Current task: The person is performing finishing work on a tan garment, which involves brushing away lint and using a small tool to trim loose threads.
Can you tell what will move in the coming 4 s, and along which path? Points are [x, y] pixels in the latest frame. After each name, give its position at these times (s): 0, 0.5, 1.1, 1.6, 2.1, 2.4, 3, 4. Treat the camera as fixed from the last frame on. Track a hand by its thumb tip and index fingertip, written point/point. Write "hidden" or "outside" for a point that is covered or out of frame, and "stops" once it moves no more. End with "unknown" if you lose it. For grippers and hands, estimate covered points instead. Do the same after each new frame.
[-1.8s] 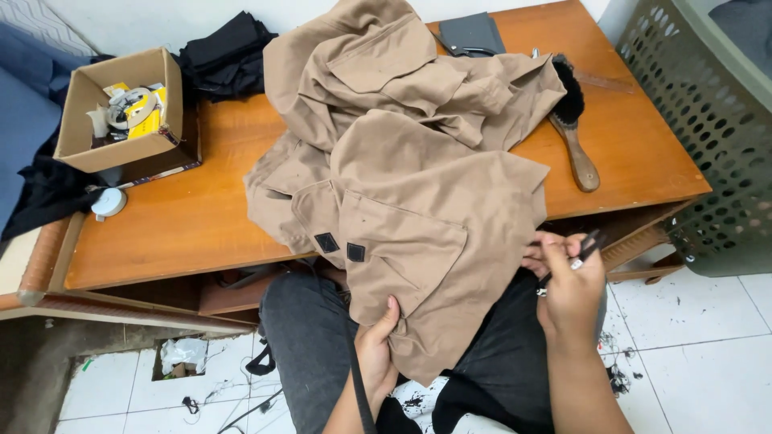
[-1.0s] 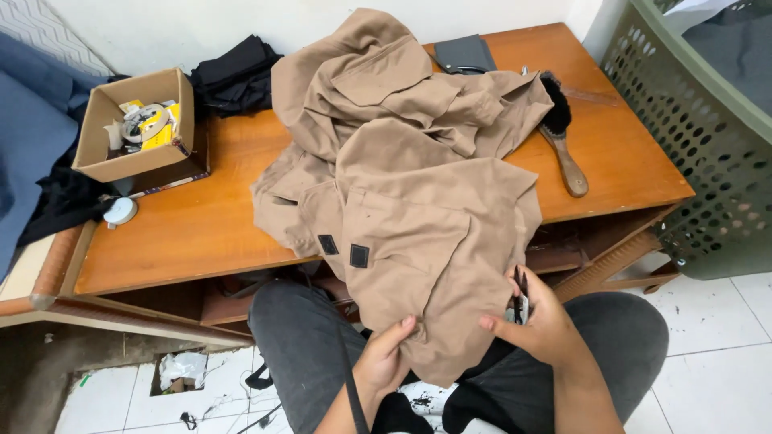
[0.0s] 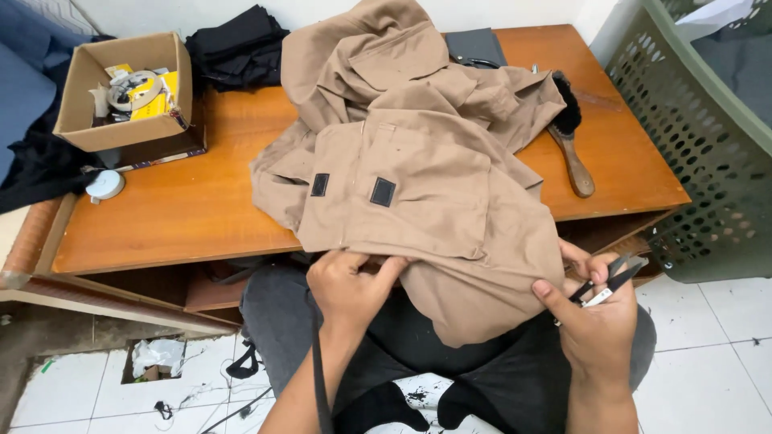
tan garment: [410, 163] [426, 136] [432, 143] [429, 153] [429, 165] [426, 163] [421, 166] [409, 166]
small black thread snips: [607, 285] [533, 295] [644, 280] [706, 290] [634, 281] hidden hidden [506, 167]
left hand: [407, 251]/[378, 270] [480, 186]/[440, 190] [399, 144]/[385, 113] [383, 222]/[384, 236] [406, 275]/[346, 240] [344, 292]/[368, 240] [393, 306]/[389, 260] [382, 305]/[386, 268]
right hand: [542, 285]/[593, 279] [492, 288]/[526, 289] [617, 259]/[632, 283] [664, 267]/[684, 288] [593, 260]/[635, 284] [474, 324]/[520, 339] [447, 277]/[493, 292] [459, 150]/[492, 177]

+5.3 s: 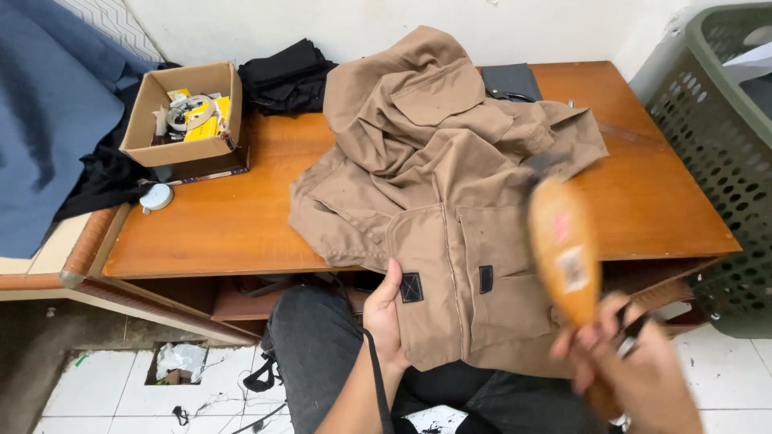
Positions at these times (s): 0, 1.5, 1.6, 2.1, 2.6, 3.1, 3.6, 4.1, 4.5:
tan garment: [446, 190] [443, 174] [443, 187] [440, 182] stops
wooden brush with black bristles: [577, 289] [450, 276] [443, 343] [430, 296] [421, 300] [435, 349] [448, 392] [451, 379] [467, 279]
small black thread snips: [630, 334] [485, 305] [481, 358] [464, 328] [461, 327] [476, 350] [493, 366] [496, 351] [515, 283]
left hand: [393, 261]/[439, 250] [380, 242]/[413, 221] [358, 225]/[396, 208] [361, 224]/[387, 202] [401, 256]/[407, 247] [357, 234]/[395, 224] [354, 223]/[387, 206] [359, 223]/[400, 212] [359, 234]/[403, 227]
right hand: [581, 329]/[606, 337] [453, 301]/[474, 312] [447, 357]/[469, 370] [433, 321]/[454, 332] [426, 326]/[450, 335] [447, 367]/[470, 363] [474, 396]/[497, 378] [475, 388]/[496, 368] [483, 305]/[504, 302]

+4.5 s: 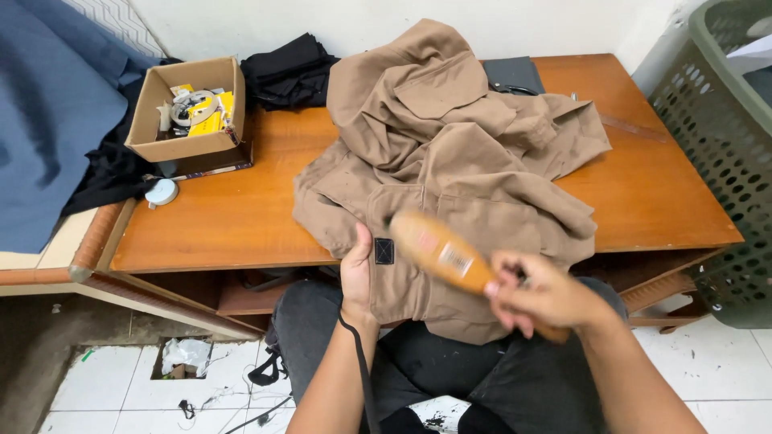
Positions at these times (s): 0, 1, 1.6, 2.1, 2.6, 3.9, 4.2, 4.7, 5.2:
tan garment: [446, 175] [444, 179] [448, 182] [447, 184] [446, 186] [442, 184] [441, 184] [445, 182] [441, 191]
wooden brush with black bristles: [470, 272] [457, 305] [523, 249] [547, 261] [542, 282] [624, 315] [714, 257] [671, 328] [536, 245]
small black thread snips: [519, 276] [507, 325] [560, 271] [573, 287] [568, 309] [632, 345] [716, 300] [659, 362] [568, 280]
left hand: [363, 229]/[406, 222] [353, 233]/[392, 213] [349, 248]/[389, 233] [351, 261]/[385, 239] [346, 254]/[380, 233] [354, 248]/[375, 230] [354, 248]/[373, 229] [347, 250]/[370, 228] [366, 306]/[383, 288]
right hand: [486, 298]/[507, 295] [473, 331]/[498, 336] [529, 262]/[534, 282] [542, 267]/[536, 288] [537, 297]/[544, 314] [621, 325]/[617, 346] [720, 271]/[694, 291] [671, 340]/[644, 354] [543, 259]/[562, 291]

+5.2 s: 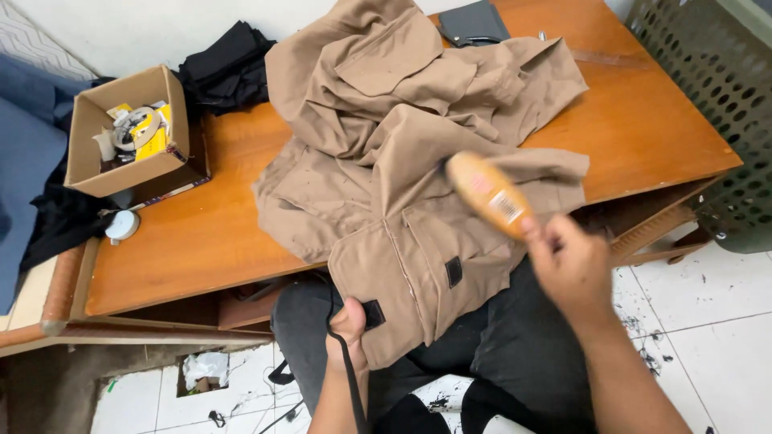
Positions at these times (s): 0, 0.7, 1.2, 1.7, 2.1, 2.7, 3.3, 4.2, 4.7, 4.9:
wooden brush with black bristles: [513, 217] [456, 294] [488, 250] [642, 127] [626, 117] [609, 138] stops
small black thread snips: [556, 245] [530, 308] [551, 282] [542, 295] [535, 306] [520, 328] [518, 322] [515, 314] [549, 281] [544, 315]
left hand: [353, 303]/[370, 279] [375, 291]/[406, 276] [377, 293]/[418, 271] [385, 294]/[415, 263] [379, 294]/[419, 264] [426, 310]/[433, 275] [436, 325]/[434, 284] [441, 329]/[438, 287] [432, 321]/[432, 287] [426, 313]/[425, 286]
right hand: [526, 227]/[551, 257] [489, 299]/[529, 315] [515, 266]/[547, 288] [656, 179]/[668, 170] [627, 153]/[645, 166] [481, 329]/[483, 315] [492, 319]/[481, 319] [470, 292]/[469, 290] [517, 259]/[513, 272] [520, 298]/[519, 280]

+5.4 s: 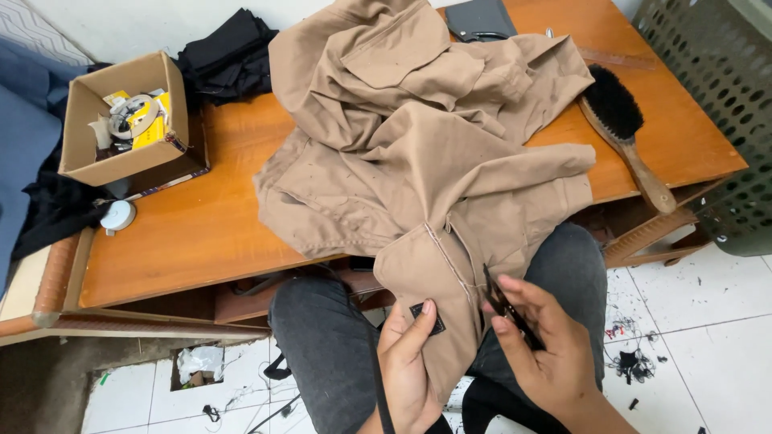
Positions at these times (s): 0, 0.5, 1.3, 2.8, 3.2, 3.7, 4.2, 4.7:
small black thread snips: [509, 310] [505, 319] [506, 321] [494, 305] [496, 292] [485, 288] [473, 281] [483, 291]
left hand: [432, 301]/[430, 260] [440, 307]/[445, 268] [440, 309]/[442, 270] [445, 313]/[445, 278] [429, 314]/[428, 275] [427, 277]/[436, 258] [442, 287]/[450, 259] [443, 291]/[453, 263]
right hand: [498, 322]/[502, 282] [486, 315]/[488, 294] [487, 315]/[490, 300] [478, 301]/[480, 289] [479, 291]/[482, 272] [466, 286]/[467, 268] [466, 283]/[469, 273] [469, 289]/[474, 278]

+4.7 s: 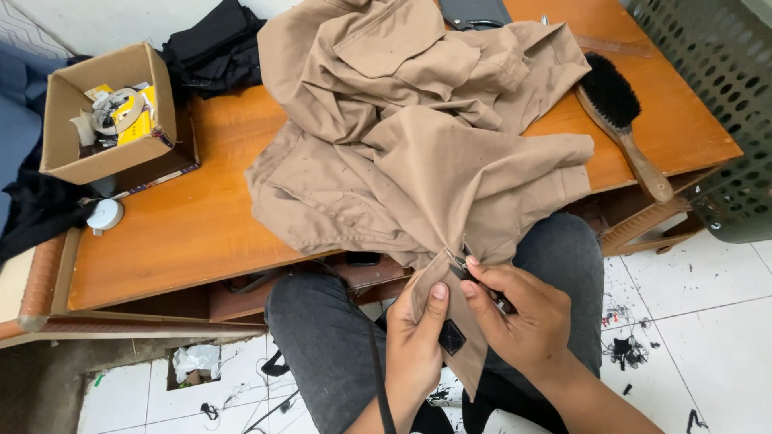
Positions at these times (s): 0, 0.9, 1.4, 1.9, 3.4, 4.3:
small black thread snips: [482, 285] [476, 276] [475, 278] [481, 284] [458, 270] [459, 266]
left hand: [442, 286]/[451, 257] [447, 291]/[461, 271] [450, 291]/[463, 268] [448, 295]/[447, 258] [445, 296]/[455, 273] [438, 292]/[444, 265]
right hand: [468, 284]/[473, 272] [467, 279]/[470, 272] [468, 280]/[468, 267] [465, 283]/[474, 269] [450, 281]/[466, 268] [462, 283]/[464, 255]

